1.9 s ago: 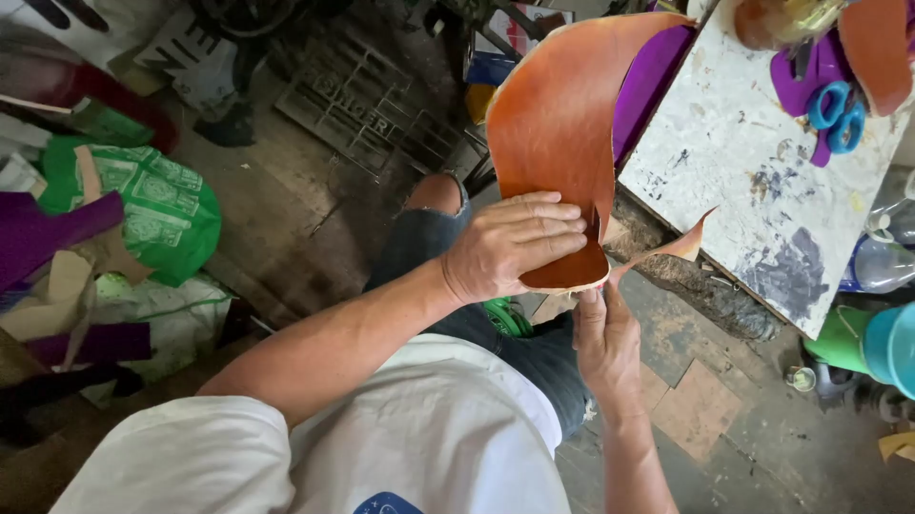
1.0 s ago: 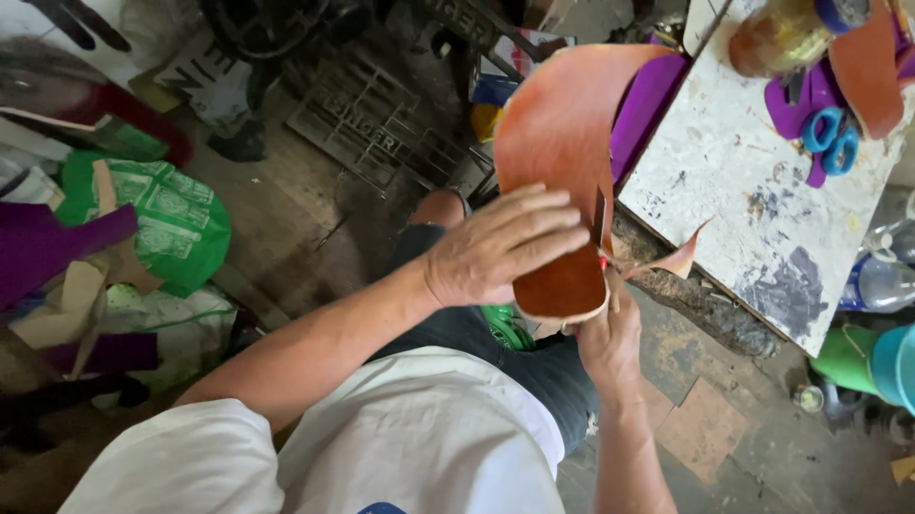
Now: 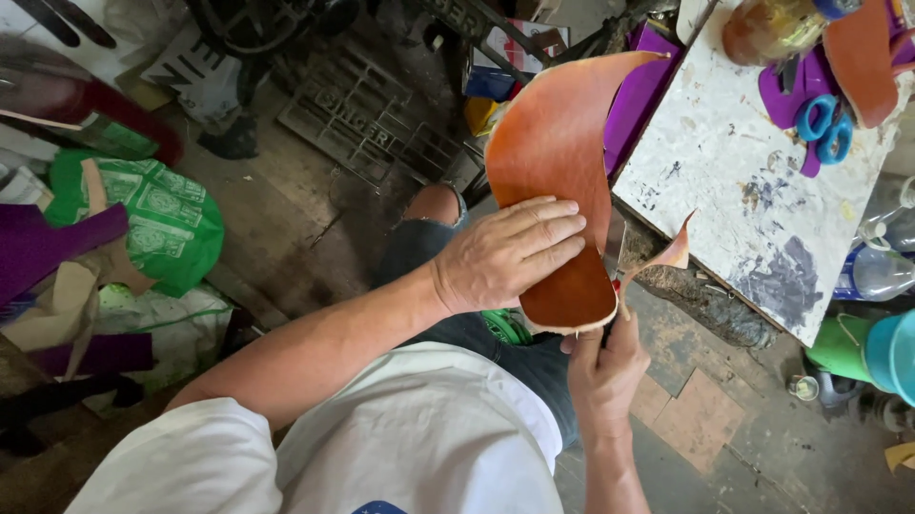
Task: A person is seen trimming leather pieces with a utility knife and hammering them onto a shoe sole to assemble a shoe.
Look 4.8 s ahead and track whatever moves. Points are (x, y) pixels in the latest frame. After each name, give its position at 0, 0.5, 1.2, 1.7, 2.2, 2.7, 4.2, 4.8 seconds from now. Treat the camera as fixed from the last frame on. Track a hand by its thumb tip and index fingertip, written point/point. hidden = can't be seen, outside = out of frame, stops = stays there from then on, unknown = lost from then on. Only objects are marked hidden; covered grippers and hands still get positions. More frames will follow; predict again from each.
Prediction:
brown leather insole: (553, 183) (553, 187) (553, 184) (551, 178) (565, 203) (564, 217) (567, 267) (561, 259)
utility knife with red and black handle: (615, 290) (601, 294) (599, 280) (594, 262) (607, 253) (604, 253) hidden hidden
left hand: (556, 255)/(580, 239) (565, 278)/(582, 248) (564, 267)/(589, 249) (575, 269)/(587, 245) (556, 263)/(596, 241) (561, 259)/(596, 241) (543, 277)/(586, 241) (540, 271)/(585, 241)
right hand: (597, 312)/(613, 280) (592, 317)/(599, 293) (589, 299)/(617, 262) (580, 277)/(615, 244) (588, 269)/(623, 238) (589, 297)/(621, 267) (571, 280)/(597, 257) (569, 290)/(592, 268)

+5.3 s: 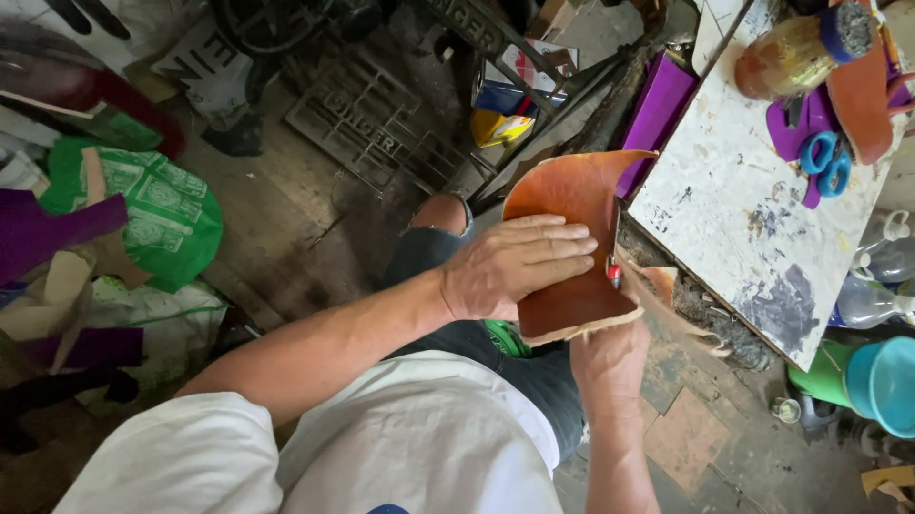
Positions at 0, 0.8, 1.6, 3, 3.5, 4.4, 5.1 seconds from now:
brown leather insole: (569, 243) (574, 290) (573, 260) (615, 214) (552, 214) (544, 233) (541, 235)
utility knife with red and black handle: (613, 273) (611, 311) (612, 297) hidden (597, 273) (581, 308) (585, 312)
left hand: (535, 313)/(594, 262) (539, 336)/(598, 270) (561, 324)/(589, 271) (650, 294)/(731, 293) (586, 243)/(608, 216) (576, 272)/(598, 253) (575, 272)/(598, 254)
right hand: (587, 301)/(605, 283) (582, 310)/(591, 298) (596, 321)/(606, 310) (597, 297)/(608, 304) (578, 284)/(587, 315) (571, 320)/(586, 307) (576, 325)/(587, 317)

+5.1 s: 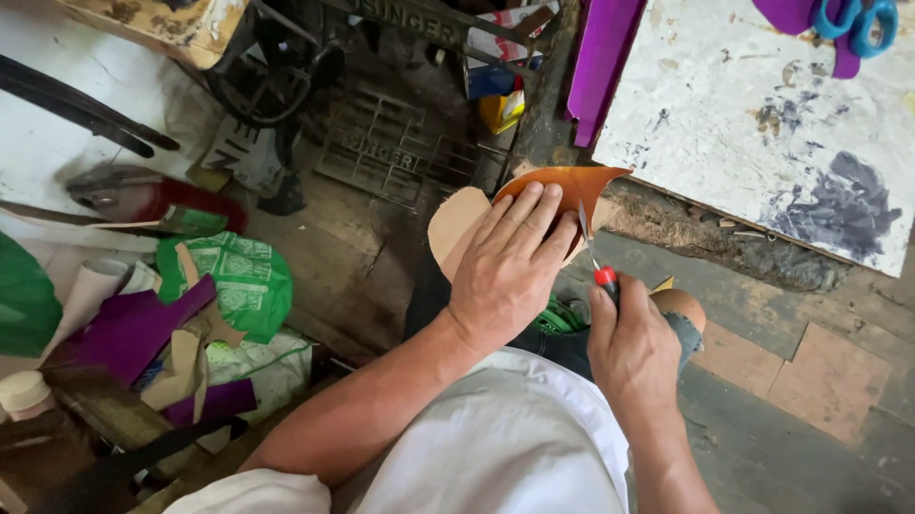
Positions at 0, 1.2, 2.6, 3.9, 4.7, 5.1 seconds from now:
brown leather insole: (512, 214) (508, 214) (499, 206) (481, 214) (493, 223) (494, 220)
utility knife with red and black handle: (605, 276) (601, 265) (594, 234) (608, 287) (606, 284) (605, 257)
triangular brown leather offcut: hidden (601, 193) (598, 200) (582, 222) (604, 243) (603, 237)
left hand: (558, 240)/(576, 216) (530, 242)/(578, 221) (531, 242)/(563, 229) (536, 218)/(552, 205) (569, 247)/(576, 229) (573, 245)/(579, 227)
right hand: (596, 291)/(611, 280) (590, 283)/(607, 270) (590, 250)/(597, 243) (598, 306)/(615, 276) (599, 300)/(606, 283) (593, 273)/(597, 260)

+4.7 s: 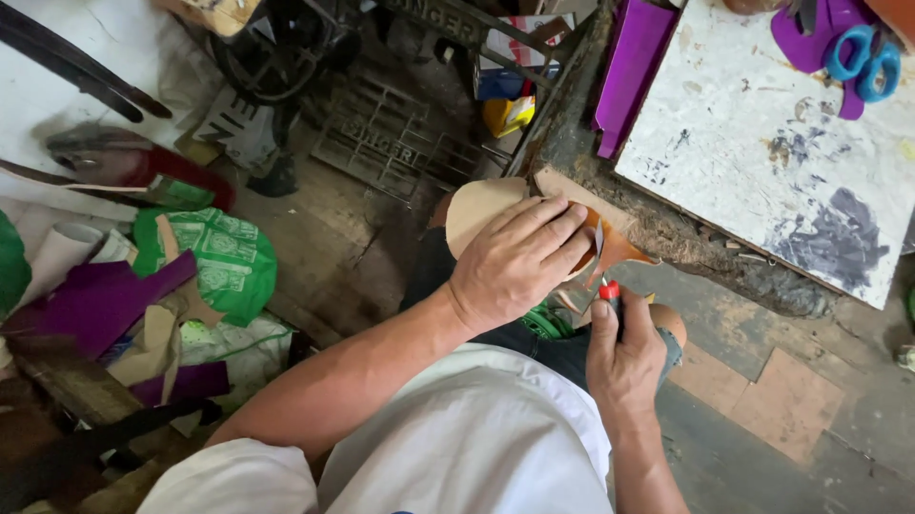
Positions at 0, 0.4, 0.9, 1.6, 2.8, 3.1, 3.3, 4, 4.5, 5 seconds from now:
brown leather insole: (512, 218) (513, 215) (514, 213) (508, 210) (514, 204) (511, 177) (520, 180) stops
utility knife with red and black handle: (609, 290) (611, 263) (615, 264) (616, 278) (626, 249) (635, 271) (621, 273) (609, 278) (614, 274) (618, 271)
triangular brown leather offcut: (620, 248) (620, 242) (620, 248) (624, 250) (637, 242) (648, 263) (639, 254) (632, 260) (637, 262) (644, 254)
left hand: (586, 249)/(593, 232) (589, 247)/(597, 230) (588, 247)/(602, 229) (592, 244)/(598, 228) (584, 242)/(601, 232) (601, 248)/(588, 244) (585, 240)/(578, 233) (597, 234)/(602, 213) (592, 231)/(604, 212) (590, 231)/(604, 216)
right hand: (601, 305)/(609, 289) (600, 277)/(603, 266) (608, 276)/(611, 270) (617, 288)/(593, 300) (634, 260)/(615, 276) (638, 282)/(611, 303) (629, 283)/(592, 289) (617, 291)/(587, 287) (618, 283)/(591, 304) (623, 282)/(597, 294)

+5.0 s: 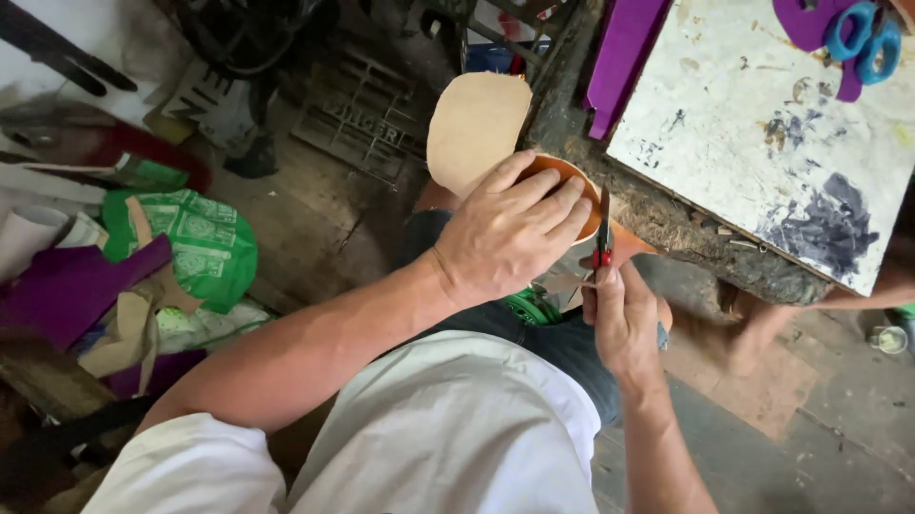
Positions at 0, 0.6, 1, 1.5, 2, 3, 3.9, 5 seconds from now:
brown leather insole: (503, 157) (505, 158) (508, 151) (504, 154) (503, 159) (507, 163) (491, 167) (699, 118)
utility knife with red and black handle: (602, 258) (599, 234) (596, 230) (598, 254) (579, 262) (555, 264) (740, 318) outside
triangular brown leather offcut: (628, 243) (624, 234) (624, 255) (629, 280) (613, 288) (568, 296) (664, 350) (733, 49)
left hand: (573, 218)/(588, 202) (577, 218)/(588, 205) (569, 221)/(586, 207) (574, 230)/(577, 210) (576, 222)/(586, 200) (567, 235)/(580, 206) (534, 225)/(561, 215) (742, 247)/(822, 194)
right hand: (606, 270)/(580, 281) (600, 239)/(565, 262) (600, 239)/(562, 286) (604, 264)/(577, 265) (586, 273)/(568, 280) (564, 282)/(560, 275) (734, 347)/(706, 307) outside

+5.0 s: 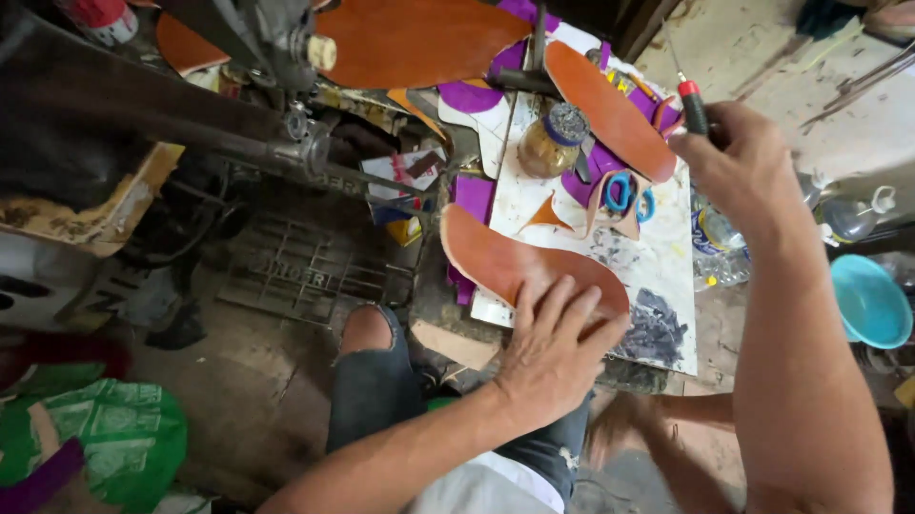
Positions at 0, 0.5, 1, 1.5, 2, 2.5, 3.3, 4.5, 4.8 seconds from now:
brown leather insole: (532, 271) (537, 280) (550, 283) (551, 308) (559, 315) (582, 297) (570, 287) (575, 280) (579, 280)
utility knife with red and black handle: (689, 93) (603, 160) (612, 168) (612, 168) (612, 168) (612, 168) (612, 168) hidden hidden
left hand: (591, 360)/(623, 316) (475, 225)/(441, 172) (454, 242)/(458, 209) (514, 309)/(526, 257) (574, 277)/(516, 291) (568, 272)/(543, 261) (585, 260)/(544, 250) (558, 249)/(522, 255) (557, 249)/(522, 254)
right hand: (677, 137)/(682, 139) (629, 151)/(633, 155) (670, 263)/(647, 278) (670, 271)/(654, 301) (658, 279)/(653, 308) (685, 275)/(677, 290) (655, 254)/(666, 282) (668, 247)/(677, 271) (668, 250)/(673, 266)

